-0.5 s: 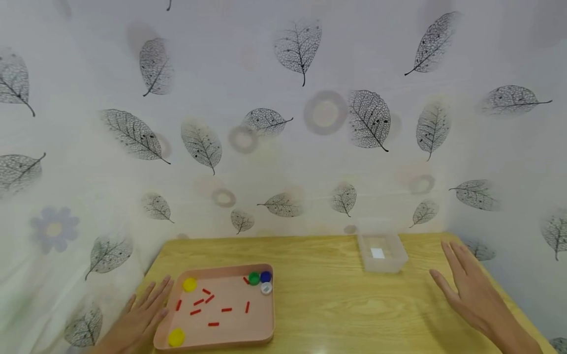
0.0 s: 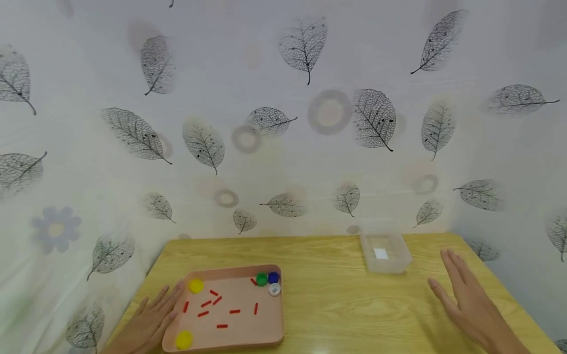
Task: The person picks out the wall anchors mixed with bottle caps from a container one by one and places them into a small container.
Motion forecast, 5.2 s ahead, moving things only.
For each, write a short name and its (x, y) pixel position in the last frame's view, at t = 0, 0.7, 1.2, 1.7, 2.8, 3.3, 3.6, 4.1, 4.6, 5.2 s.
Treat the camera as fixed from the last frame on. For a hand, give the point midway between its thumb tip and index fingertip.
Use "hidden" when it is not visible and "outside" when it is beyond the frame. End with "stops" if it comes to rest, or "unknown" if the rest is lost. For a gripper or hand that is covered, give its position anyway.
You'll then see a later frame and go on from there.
pink plastic tray: (228, 308) (265, 311) (279, 310) (295, 308) (313, 307) stops
red wall anchor: (256, 309) (256, 309) (256, 309) (256, 309) (256, 309) (256, 309) (256, 309) (337, 310) (337, 305) (347, 283)
left hand: (183, 299) (217, 298) (231, 296) (246, 294) (263, 290) (264, 291) unknown
right hand: (437, 265) (411, 268) (390, 269) (371, 273) (340, 291) (335, 303) (336, 310) (336, 313) (337, 309) (347, 287)

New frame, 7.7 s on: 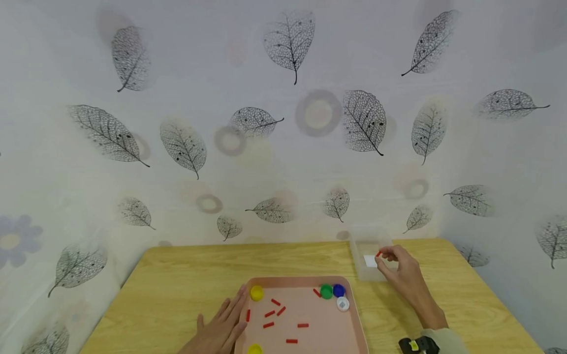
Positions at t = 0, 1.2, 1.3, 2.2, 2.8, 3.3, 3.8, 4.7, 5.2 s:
right hand: (379, 257) (379, 255) (378, 256) (345, 283) (322, 309) (312, 319) (306, 327) (306, 328) (308, 321)

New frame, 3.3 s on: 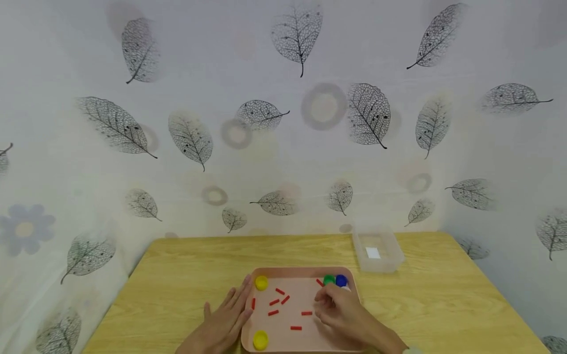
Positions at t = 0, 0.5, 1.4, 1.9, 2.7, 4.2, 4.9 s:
red wall anchor: (307, 313) (307, 313) (307, 314) (308, 305) (328, 271) (376, 241) (376, 241)
right hand: (316, 307) (310, 315) (311, 316) (313, 308) (332, 277) (381, 247) (380, 247)

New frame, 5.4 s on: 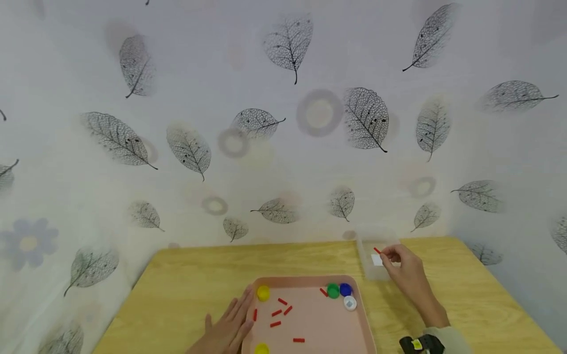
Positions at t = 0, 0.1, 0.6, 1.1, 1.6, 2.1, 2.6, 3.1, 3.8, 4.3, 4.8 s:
right hand: (382, 257) (382, 257) (382, 257) (383, 254) (369, 261) (349, 278) (327, 297) (310, 316) (301, 334) (300, 341) (300, 342)

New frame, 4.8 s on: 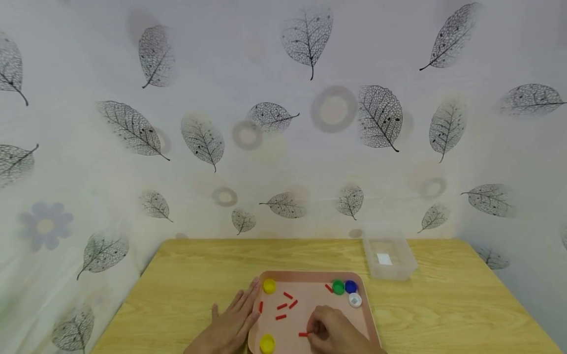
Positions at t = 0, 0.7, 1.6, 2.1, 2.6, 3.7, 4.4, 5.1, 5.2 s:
red wall anchor: (304, 334) (305, 328) (320, 302) (331, 285) (345, 266) (383, 251) (391, 249) stops
right hand: (306, 337) (308, 331) (327, 305) (338, 290) (351, 272) (389, 257) (397, 255) (395, 259) (395, 259)

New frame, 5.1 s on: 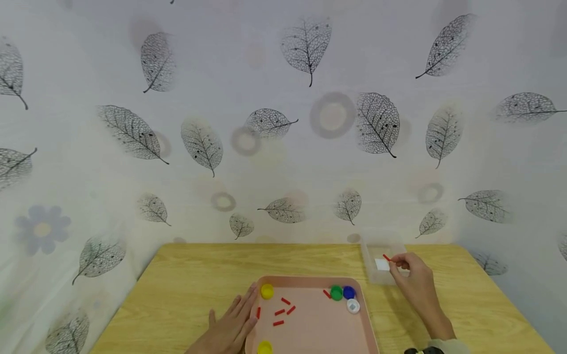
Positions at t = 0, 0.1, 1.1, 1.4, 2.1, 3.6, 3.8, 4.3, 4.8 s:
right hand: (393, 264) (393, 264) (392, 263) (392, 260) (371, 262) (302, 304) (297, 307) (285, 318) (280, 322)

